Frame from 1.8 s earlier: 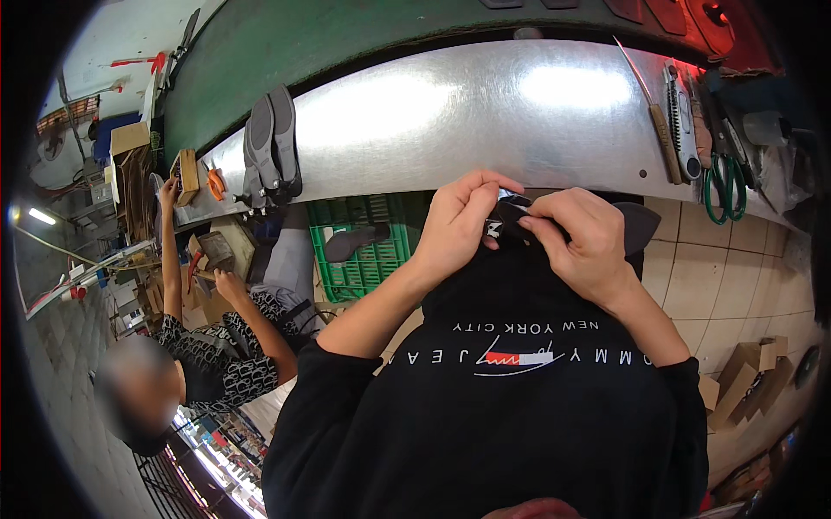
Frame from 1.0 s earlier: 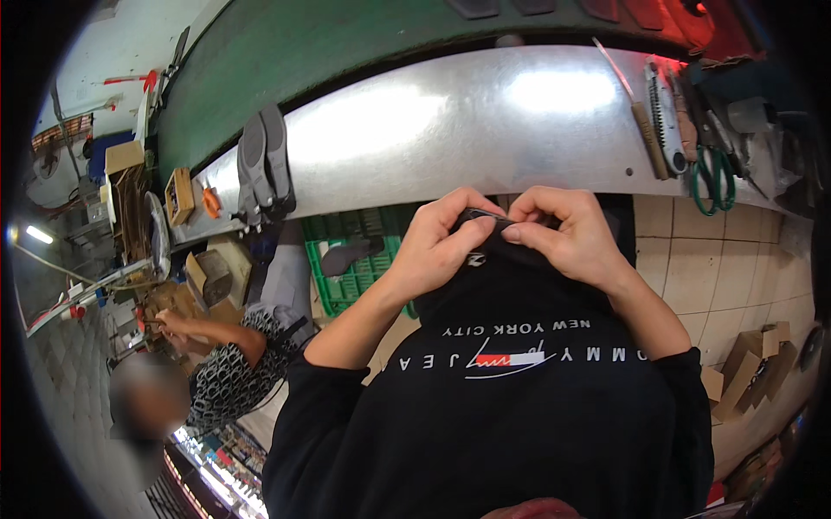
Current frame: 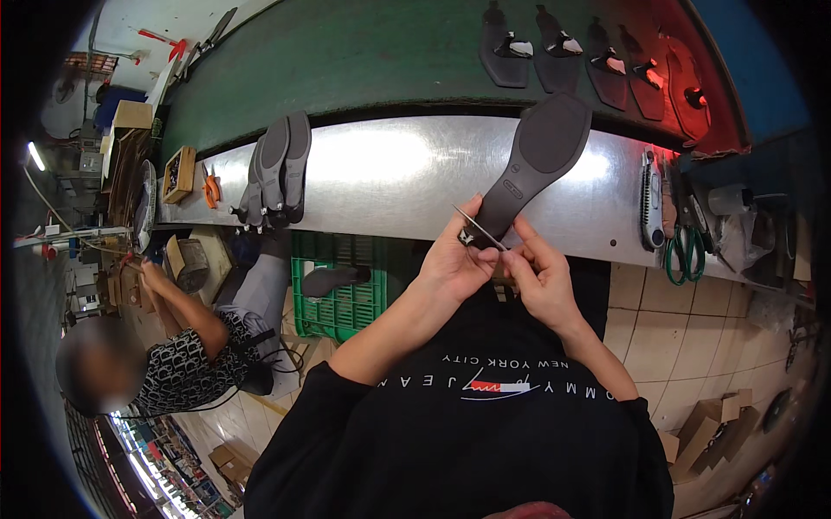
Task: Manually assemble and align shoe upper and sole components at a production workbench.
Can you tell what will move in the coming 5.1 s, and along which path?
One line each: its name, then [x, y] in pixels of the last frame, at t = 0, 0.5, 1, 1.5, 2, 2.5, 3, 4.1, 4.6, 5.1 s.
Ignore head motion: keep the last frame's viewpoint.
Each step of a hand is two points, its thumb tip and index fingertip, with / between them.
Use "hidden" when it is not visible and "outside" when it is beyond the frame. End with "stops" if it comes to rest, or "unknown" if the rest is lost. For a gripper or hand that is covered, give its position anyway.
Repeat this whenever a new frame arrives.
black shoe sole with heel attached: [530, 166] [547, 185] [554, 219] [431, 131] [396, 123] [237, 199] stops
black shoe sole with heel attached: [332, 279] [332, 279] [332, 279] [332, 279] [332, 279] [332, 279] [327, 284] [470, 279] [467, 282] [479, 295]
wooden-handled awl: [500, 247] [497, 258] [503, 249] [504, 243] [464, 277] [555, 211] [547, 220] [499, 244] [491, 252] [506, 279]
left hand: [474, 198]/[483, 210] [438, 185]/[478, 204] [389, 192]/[468, 215] [421, 180]/[462, 201] [367, 164]/[412, 171] [231, 220]/[232, 215] [364, 275]/[354, 272] [464, 214]/[476, 188] [461, 213]/[478, 199] [457, 207]/[511, 242]
right hand: [510, 257]/[513, 213] [504, 263]/[502, 228] [515, 257]/[507, 250] [511, 256]/[507, 253] [484, 281]/[482, 280] [561, 224]/[552, 226] [547, 233]/[542, 228] [477, 257]/[465, 258] [478, 260]/[464, 265] [520, 283]/[510, 228]

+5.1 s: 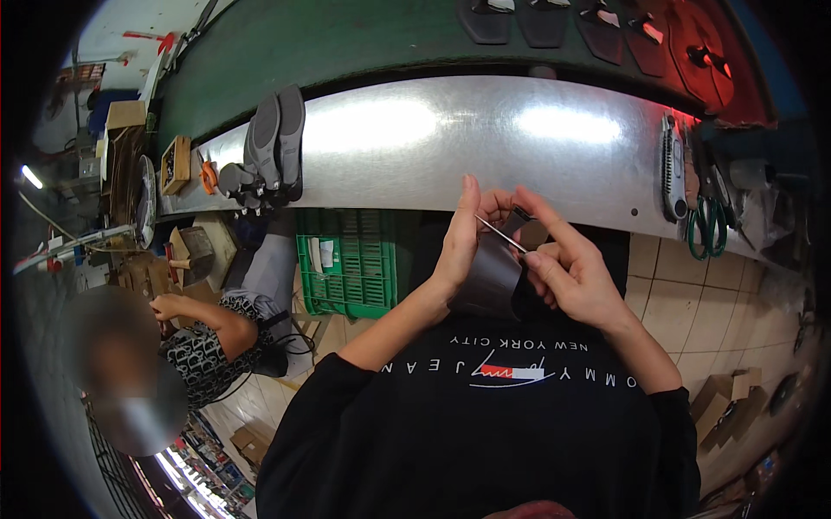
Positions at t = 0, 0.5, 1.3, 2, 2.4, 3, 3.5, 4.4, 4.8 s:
black shoe sole with heel attached: [493, 270] [490, 296] [485, 304] [486, 308] [485, 307] [488, 299] [366, 124] [292, 137] [292, 137]
wooden-handled awl: [522, 250] [514, 272] [526, 271] [518, 280] [514, 284] [520, 270] [611, 198] [635, 129] [628, 136]
flat black shoe sole: [484, 22] [484, 22] [484, 22] [484, 22] [484, 22] [484, 22] [484, 22] [484, 22] outside
small black heel with white patch: [496, 4] [496, 4] [496, 4] [496, 4] [496, 4] [496, 4] [496, 4] [496, 4] outside
left hand: [465, 173]/[526, 209] [445, 218]/[510, 246] [450, 226]/[520, 262] [451, 229]/[512, 259] [452, 228]/[507, 254] [473, 229]/[513, 252] [300, 152]/[296, 139] [470, 14]/outside [463, 10]/outside
right hand: [537, 255]/[524, 194] [520, 282]/[509, 238] [526, 287]/[513, 250] [521, 290]/[507, 253] [517, 292]/[504, 251] [524, 278]/[508, 242] [610, 214]/[589, 189] [640, 149]/[640, 122] [630, 154]/[632, 121]

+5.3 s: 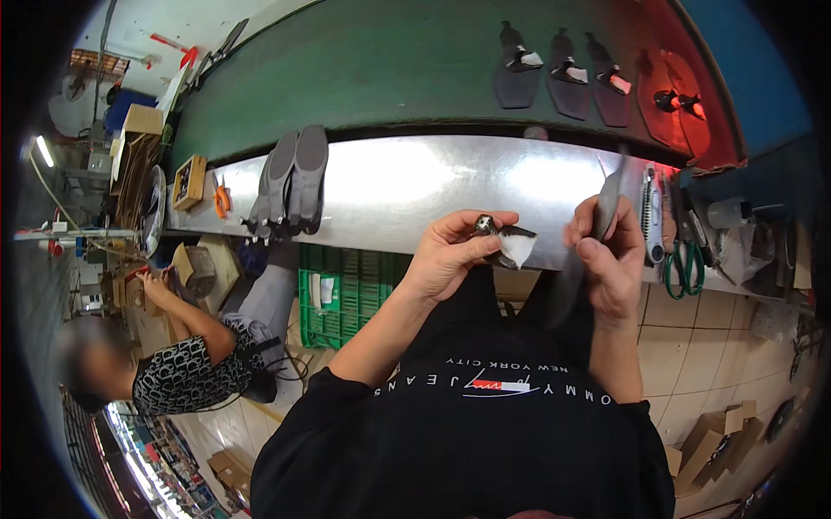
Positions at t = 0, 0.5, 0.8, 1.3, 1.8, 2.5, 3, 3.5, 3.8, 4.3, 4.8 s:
flat black shoe sole: [591, 236] [530, 287] [530, 289] [528, 293] [527, 304] [535, 306] [536, 301] [529, 303] [530, 299] [528, 306] [528, 315]
small black heel with white patch: [504, 241] [478, 267] [483, 269] [487, 272] [495, 291] [503, 286] [500, 288] [501, 280] [500, 277] [492, 291] [491, 300]
left hand: [499, 246]/[504, 221] [473, 275]/[477, 247] [476, 280]/[482, 251] [478, 287]/[485, 256] [474, 298]/[495, 275] [483, 290]/[506, 263] [484, 295]/[506, 269] [487, 287]/[506, 260] [484, 284]/[503, 254] [478, 271]/[498, 264] [480, 281]/[501, 286]
right hand: [582, 250]/[600, 230] [524, 312]/[531, 264] [524, 310]/[528, 271] [527, 312]/[527, 273] [524, 314]/[523, 279] [527, 307]/[524, 286] [524, 314]/[515, 301] [514, 320]/[518, 299] [513, 313]/[517, 299] [521, 304]/[528, 289] [516, 306]/[526, 306]

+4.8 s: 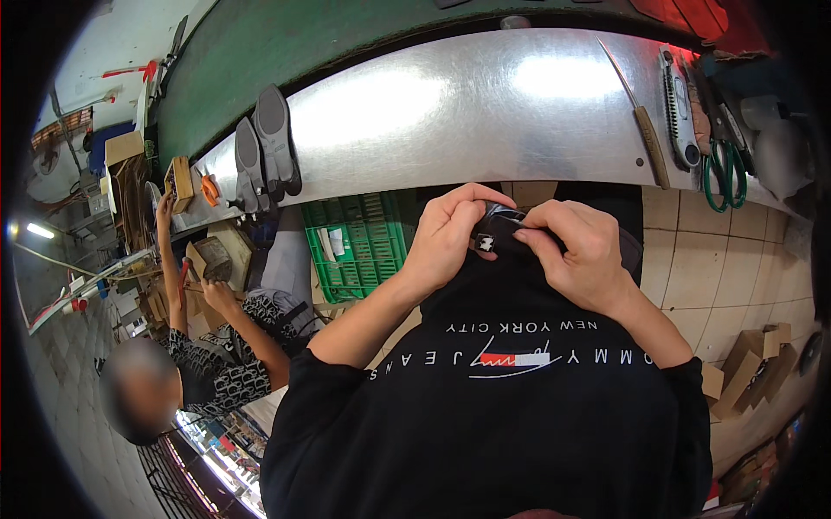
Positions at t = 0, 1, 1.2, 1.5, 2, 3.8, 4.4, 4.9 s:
wooden-handled awl: [640, 113] [640, 113] [625, 90] [550, 178] [515, 189] [496, 203] [472, 241] [481, 193]
flat black shoe sole: [545, 239] [514, 151] [455, 106] [493, 100] [526, 101] [389, 103] [406, 108] [431, 108]
small black heel with white patch: [493, 228] [413, 197] [400, 181] [444, 189] [474, 205] [469, 201] [464, 190] [474, 196]
left hand: [479, 205]/[508, 206] [405, 170]/[411, 158] [386, 164]/[397, 149] [433, 158]/[450, 151] [462, 160]/[472, 170] [407, 137]/[450, 169] [400, 136]/[449, 155] [418, 129]/[473, 135]
right hand: [527, 230]/[540, 229] [586, 130]/[591, 96] [625, 104]/[630, 78] [557, 183]/[542, 143] [521, 205]/[505, 171] [504, 213]/[509, 212] [484, 248]/[484, 249] [478, 219]/[464, 171]

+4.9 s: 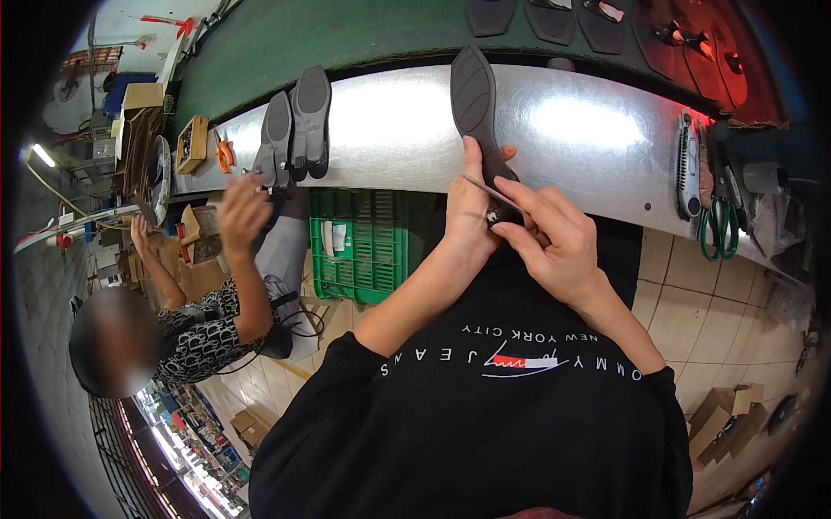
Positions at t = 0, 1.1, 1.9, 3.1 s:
wooden-handled awl: [514, 206] [551, 223] [557, 226] [535, 226]
flat black shoe sole: [478, 123] [457, 125] [471, 130] [464, 124]
small black heel with white patch: [500, 211] [541, 196] [543, 221] [524, 210]
left hand: [463, 139]/[508, 156] [516, 193]/[507, 140] [526, 215]/[516, 159] [505, 194]/[500, 154]
right hand: [505, 230]/[505, 183] [555, 230]/[553, 179] [556, 229]/[538, 211] [536, 231]/[518, 206]

